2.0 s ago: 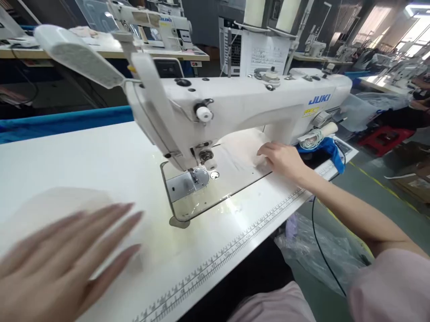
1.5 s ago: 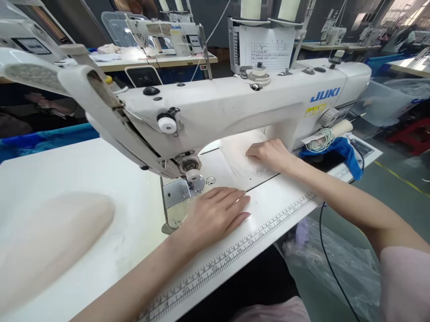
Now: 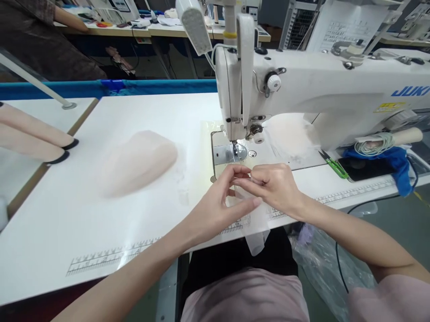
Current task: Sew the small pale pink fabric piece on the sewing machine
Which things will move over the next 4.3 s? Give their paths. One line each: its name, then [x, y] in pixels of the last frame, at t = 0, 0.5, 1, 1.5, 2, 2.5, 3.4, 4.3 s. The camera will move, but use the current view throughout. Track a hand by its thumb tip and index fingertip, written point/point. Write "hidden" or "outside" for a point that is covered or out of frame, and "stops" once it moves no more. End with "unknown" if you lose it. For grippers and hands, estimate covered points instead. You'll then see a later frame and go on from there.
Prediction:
sheer pale pink fabric piece: [253, 217] [256, 219] [250, 217] [240, 219] [237, 218] [237, 198] [238, 198] [230, 211]
left hand: [261, 195]/[254, 176] [245, 186]/[247, 172] [215, 190]/[231, 192] [235, 187]/[243, 189] [246, 184]/[240, 184] [235, 169]/[233, 170] [234, 169]/[235, 172] [238, 179]/[236, 187]
right hand: [235, 180]/[267, 191] [237, 180]/[269, 194] [236, 188]/[273, 204] [233, 182]/[260, 205] [250, 186]/[249, 183] [241, 170]/[242, 170] [243, 171]/[237, 169] [244, 177]/[243, 180]

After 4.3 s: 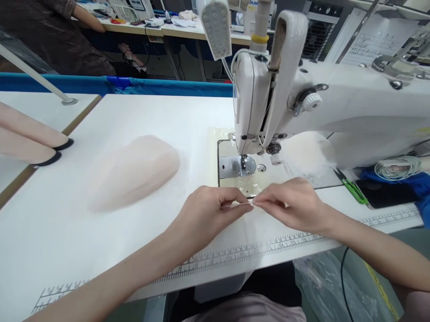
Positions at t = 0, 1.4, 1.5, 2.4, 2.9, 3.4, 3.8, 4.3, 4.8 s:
sheer pale pink fabric piece: [239, 243] [249, 200] [249, 201] stops
left hand: [249, 202]/[245, 209] [246, 191]/[249, 178] [247, 191]/[249, 177] [249, 198]/[248, 184] stops
right hand: [256, 201]/[255, 204] [253, 177]/[251, 171] [253, 176]/[251, 170] [252, 178]/[247, 167] [253, 175]/[247, 170] [251, 181]/[245, 171] [255, 173]/[248, 161] [250, 186]/[238, 175] [253, 178]/[245, 166]

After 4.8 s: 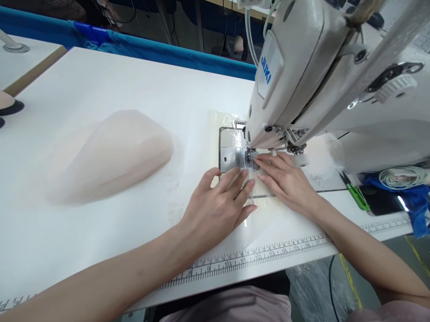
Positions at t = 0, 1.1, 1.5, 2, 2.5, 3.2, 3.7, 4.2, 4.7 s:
left hand: [254, 201]/[255, 183] [255, 201]/[254, 182] [255, 200]/[253, 183] [255, 201]/[248, 190] [255, 199]/[253, 185] [255, 199]/[257, 182] [255, 202]/[257, 185] [252, 197]/[256, 179] [252, 190]/[255, 173]
right hand: [260, 176]/[251, 162] [263, 180]/[250, 176] [258, 183]/[248, 173] [245, 187]/[240, 170] [260, 185]/[254, 175] [264, 169]/[261, 156] [272, 177]/[248, 172] [275, 175]/[258, 167] [272, 173]/[258, 164]

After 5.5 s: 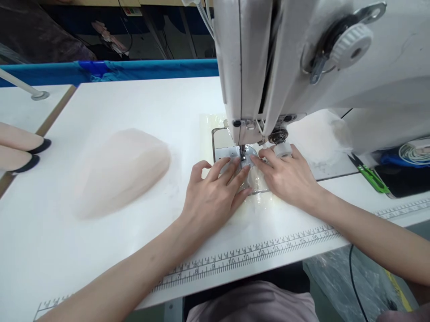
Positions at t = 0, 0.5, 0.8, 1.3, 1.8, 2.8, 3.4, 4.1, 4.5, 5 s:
sheer pale pink fabric piece: [250, 189] [250, 189] [246, 194] [249, 175] [246, 178] [246, 176] [247, 176] [245, 169] stops
left hand: [249, 185]/[248, 168] [248, 185]/[249, 166] [238, 220]/[240, 204] [241, 177]/[242, 178] [248, 186]/[237, 195] [241, 186]/[249, 175] [240, 191]/[252, 177] [239, 182]/[247, 168] [238, 183]/[247, 174] [235, 178]/[246, 170]
right hand: [267, 166]/[255, 158] [268, 165]/[255, 155] [266, 197]/[262, 194] [265, 173]/[256, 175] [260, 176]/[258, 181] [259, 173]/[252, 177] [259, 175]/[254, 183] [257, 167]/[249, 172] [256, 168]/[250, 171] [256, 167]/[249, 168]

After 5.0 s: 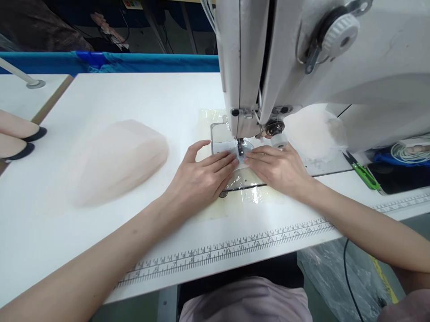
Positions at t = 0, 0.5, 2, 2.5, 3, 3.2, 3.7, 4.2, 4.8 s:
left hand: [232, 171]/[243, 164] [232, 167]/[243, 161] [246, 186]/[249, 163] [248, 187]/[249, 163] [248, 200]/[246, 172] [236, 186]/[239, 180] [237, 187]/[245, 174] [236, 186]/[245, 173] [233, 181]/[245, 172]
right hand: [253, 161]/[247, 163] [254, 156]/[247, 160] [260, 161]/[247, 153] [259, 160]/[247, 152] [259, 168]/[246, 166] [253, 193]/[249, 177] [253, 180]/[249, 183] [253, 180]/[250, 185] [253, 175]/[247, 177]

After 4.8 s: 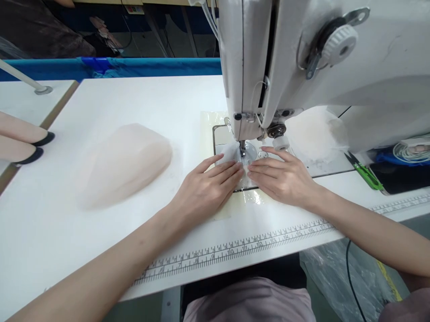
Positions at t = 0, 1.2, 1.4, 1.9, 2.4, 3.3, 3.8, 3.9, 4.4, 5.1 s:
sheer pale pink fabric piece: [244, 165] [241, 157] [242, 156] [241, 153] [243, 150] [238, 178] [233, 179] [234, 182] [234, 187] [230, 186]
left hand: [235, 183]/[248, 174] [242, 180]/[245, 163] [243, 180]/[244, 160] [241, 173]/[242, 153] [246, 192]/[247, 175] [224, 177]/[219, 171] [242, 183]/[238, 173] [249, 189]/[234, 179] [242, 186]/[247, 183] [238, 181]/[242, 181]
right hand: [255, 177]/[249, 178] [259, 165]/[247, 164] [259, 163]/[248, 164] [260, 161]/[248, 159] [272, 156]/[256, 152] [246, 188]/[248, 190] [250, 186]/[248, 169] [249, 185]/[248, 173] [251, 183]/[248, 180] [254, 184]/[245, 184]

